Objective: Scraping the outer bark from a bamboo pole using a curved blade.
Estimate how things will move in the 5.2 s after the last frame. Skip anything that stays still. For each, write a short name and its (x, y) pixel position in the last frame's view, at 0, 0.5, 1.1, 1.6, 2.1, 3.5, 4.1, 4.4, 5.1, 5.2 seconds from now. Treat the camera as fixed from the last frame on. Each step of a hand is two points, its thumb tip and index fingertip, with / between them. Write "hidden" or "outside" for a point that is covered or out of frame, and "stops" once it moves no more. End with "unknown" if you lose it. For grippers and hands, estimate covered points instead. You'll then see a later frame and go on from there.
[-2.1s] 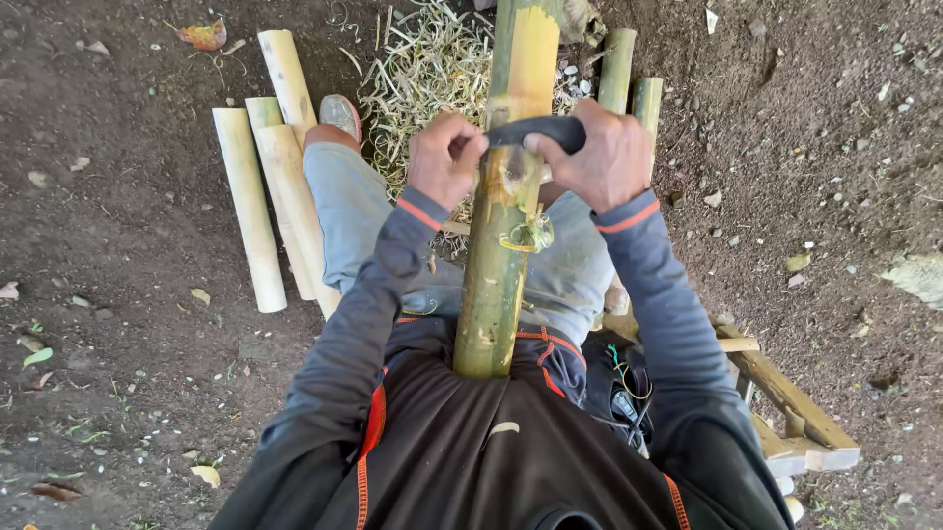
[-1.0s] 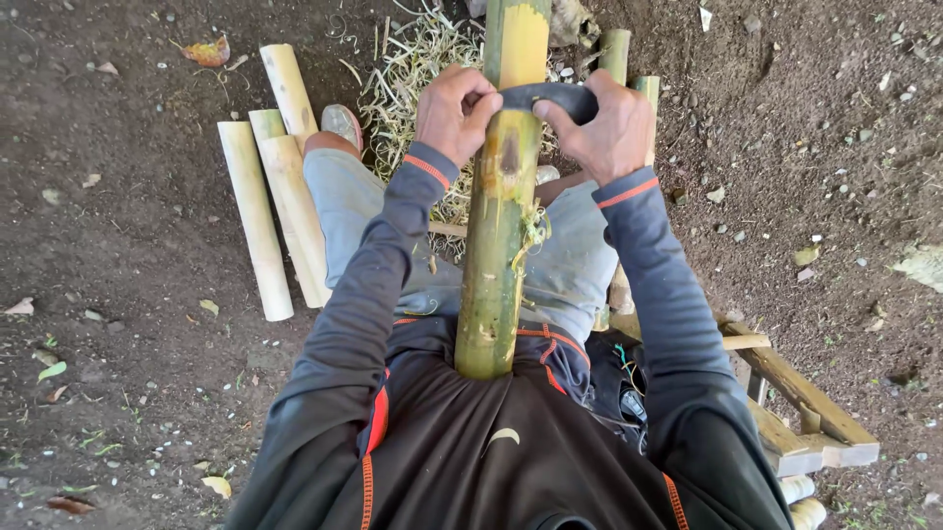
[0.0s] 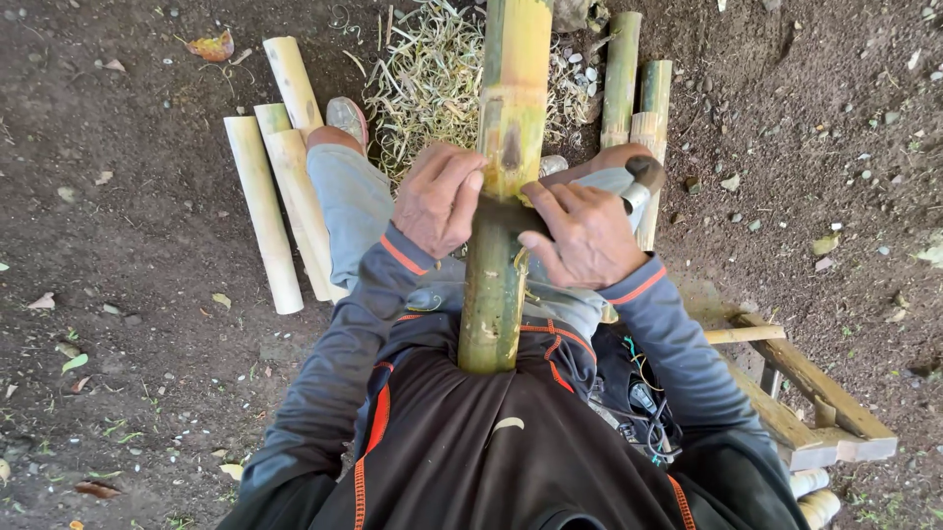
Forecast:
curved dark blade: (533, 219) (534, 235) (540, 199) (534, 222) (534, 236) (541, 203) (540, 184) (545, 209) (546, 160) (547, 142)
left hand: (475, 174)/(480, 160) (480, 180)/(485, 152) (470, 136)/(482, 120) (465, 158)/(476, 145) (467, 172)/(476, 159) (478, 131)/(483, 120) (480, 110)/(486, 104) (487, 136)/(492, 124) (491, 77)/(492, 72) (498, 51)/(495, 49)
right hand: (523, 235)/(532, 188) (534, 231)/(557, 203) (560, 173)/(575, 175) (557, 191)/(576, 195) (554, 211)/(564, 212) (559, 171)/(572, 180) (563, 171)/(562, 174) (566, 180)/(570, 191) (571, 141)/(567, 146) (572, 119)/(574, 135)

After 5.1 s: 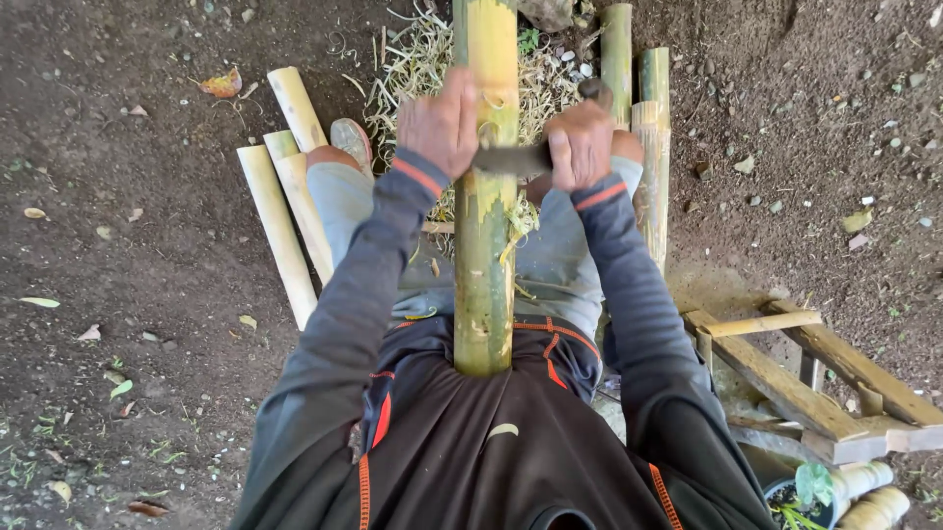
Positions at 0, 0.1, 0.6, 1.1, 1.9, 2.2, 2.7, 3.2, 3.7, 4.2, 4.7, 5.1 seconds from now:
curved dark blade: (530, 159) (530, 141) (528, 110) (524, 180) (607, 55) (586, 57) (515, 70) (554, 89) (537, 102) (535, 113) (543, 138) (536, 154)
left hand: (468, 85)/(470, 80) (471, 60)/(469, 58) (463, 32)/(463, 25) (455, 114)/(461, 105) (490, 125)/(501, 82) (423, 70)/(419, 35) (496, 67)/(500, 71) (393, 57)/(398, 37) (463, 104)/(461, 94) (468, 120)/(458, 123) (475, 137)/(468, 137) (479, 146)/(464, 155)
right hand: (550, 138)/(552, 143) (551, 116)/(559, 132) (550, 84)/(553, 96) (540, 154)/(559, 157) (644, 79)/(592, 115) (607, 98)/(591, 107) (534, 106)/(531, 113) (585, 120)/(570, 105) (525, 119)/(565, 123) (519, 126)/(558, 117) (523, 147)/(568, 148) (520, 161)/(554, 172)

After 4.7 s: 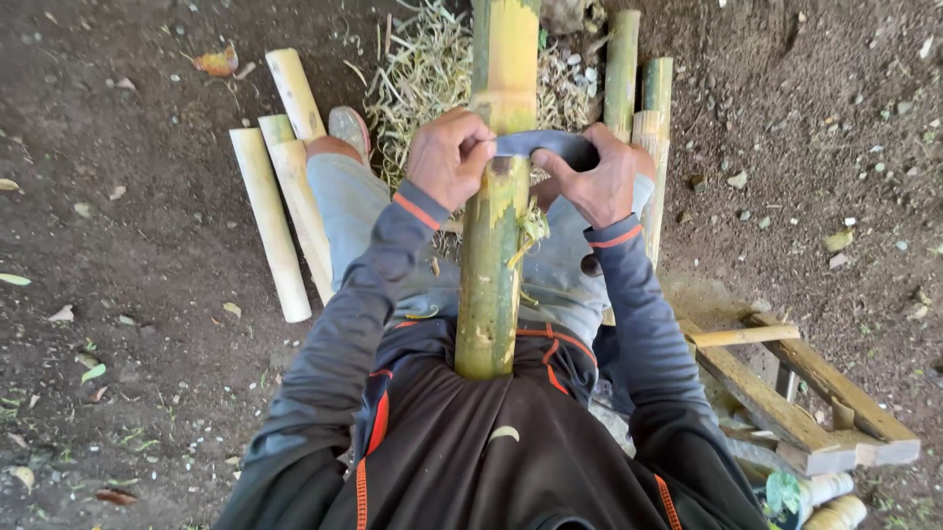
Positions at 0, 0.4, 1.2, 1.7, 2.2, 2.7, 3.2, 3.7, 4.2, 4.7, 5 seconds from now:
curved dark blade: (557, 144) (549, 160) (544, 75) (534, 45) (532, 97) (567, 58) (588, 69) (564, 69) (558, 46) (559, 93) (558, 75)
long green bamboo pole: (500, 183) (500, 183) (500, 183) (500, 183) (500, 183) (493, 162) (489, 153) (496, 147) stops
left hand: (489, 139)/(482, 139) (494, 149)/(478, 158) (471, 90)/(465, 85) (471, 62)/(467, 65) (466, 102)/(451, 114) (480, 197)/(505, 177) (505, 176)/(484, 148) (476, 82)/(463, 48) (498, 45)/(488, 39) (491, 77)/(483, 81) (522, 46)/(501, 56)
right hand: (535, 152)/(580, 156) (532, 166)/(563, 178) (519, 91)/(573, 80) (514, 63)/(570, 39) (509, 104)/(562, 95) (551, 73)/(596, 76) (575, 77)/(610, 104) (549, 75)/(590, 98) (539, 55)/(576, 47) (533, 94)/(579, 106) (528, 82)/(573, 90)

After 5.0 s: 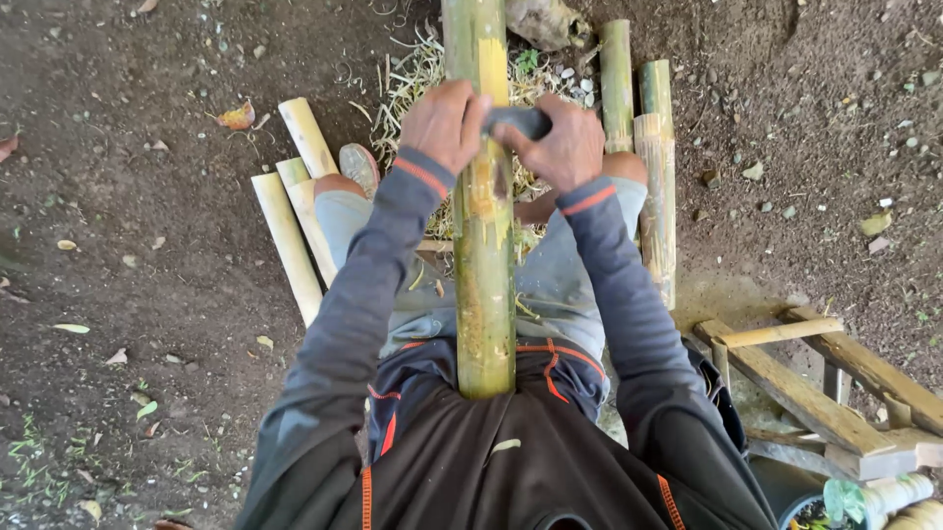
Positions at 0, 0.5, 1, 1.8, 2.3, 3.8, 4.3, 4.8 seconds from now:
curved dark blade: (523, 124) (525, 108) (527, 132) (521, 122) (519, 136) (518, 124) (514, 136) (524, 241)
left hand: (484, 103)/(469, 113) (478, 71)/(462, 103) (481, 89)/(463, 112) (473, 81)/(452, 105) (469, 96)/(450, 117) (470, 83)/(446, 107) (459, 103)/(445, 127) (473, 220)/(449, 240)
right hand: (495, 134)/(541, 134) (506, 120)/(540, 93) (506, 139)/(543, 118) (500, 134)/(536, 120) (496, 155)/(534, 135) (518, 145)/(551, 122) (514, 150)/(545, 127) (523, 252)/(545, 231)

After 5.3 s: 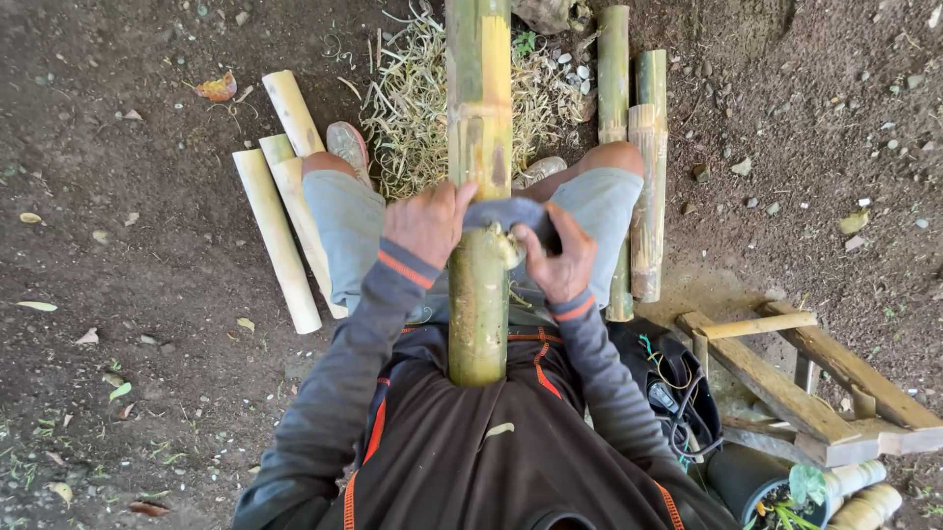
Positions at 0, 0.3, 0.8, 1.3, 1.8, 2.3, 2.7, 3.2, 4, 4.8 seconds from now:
curved dark blade: (522, 215) (521, 185) (515, 22) (517, 4) (519, 98) (519, 111) (507, 4) (512, 52) (515, 94) (515, 22)
left hand: (473, 188)/(446, 208) (465, 158)/(449, 186) outside/(443, 31) outside/(441, 2) (461, 64)/(446, 101) (459, 76)/(445, 118) outside/(435, 4) (442, 23)/(444, 56) (448, 58)/(445, 104) outside/(448, 29)
right hand: (516, 223)/(540, 206) (518, 198)/(545, 178) (510, 38)/(538, 8) (512, 27)/(546, 5) (516, 115)/(550, 98) (515, 121)/(548, 100) (506, 21)/outside (509, 71)/(543, 44) (513, 115)/(548, 91) (509, 43)/(546, 17)

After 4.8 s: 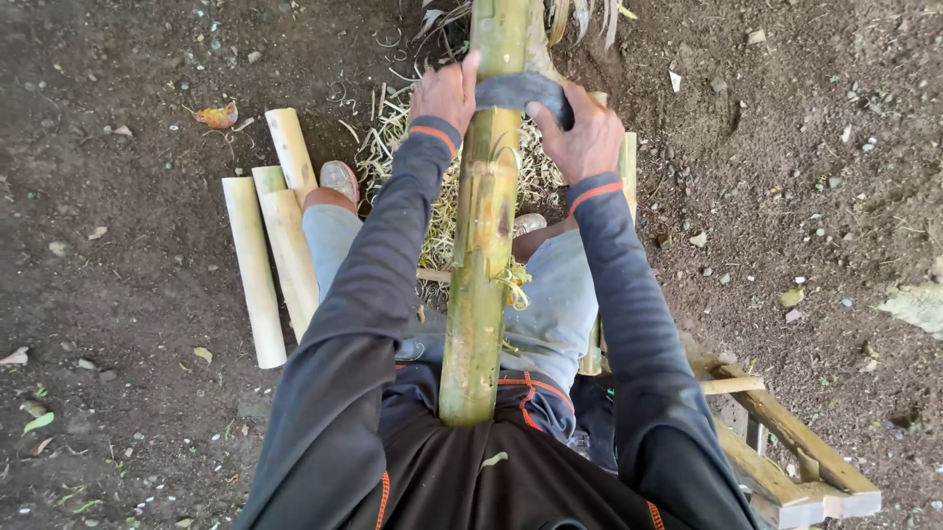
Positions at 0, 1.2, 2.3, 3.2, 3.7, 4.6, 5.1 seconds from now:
curved dark blade: (530, 90) (531, 144) (532, 184) (533, 177) (533, 217) (538, 176) (540, 193)
left hand: (473, 54)/(465, 86) (464, 125)/(454, 143) (466, 182)/(453, 192) (474, 178)/(463, 178) (474, 220)/(464, 224) (479, 179)/(470, 178) (481, 196)/(473, 197)
right hand: (528, 107)/(562, 90) (526, 161)/(548, 126) (528, 192)/(557, 181) (522, 186)/(558, 186) (522, 225)/(555, 225) (523, 186)/(564, 192) (527, 208)/(565, 213)

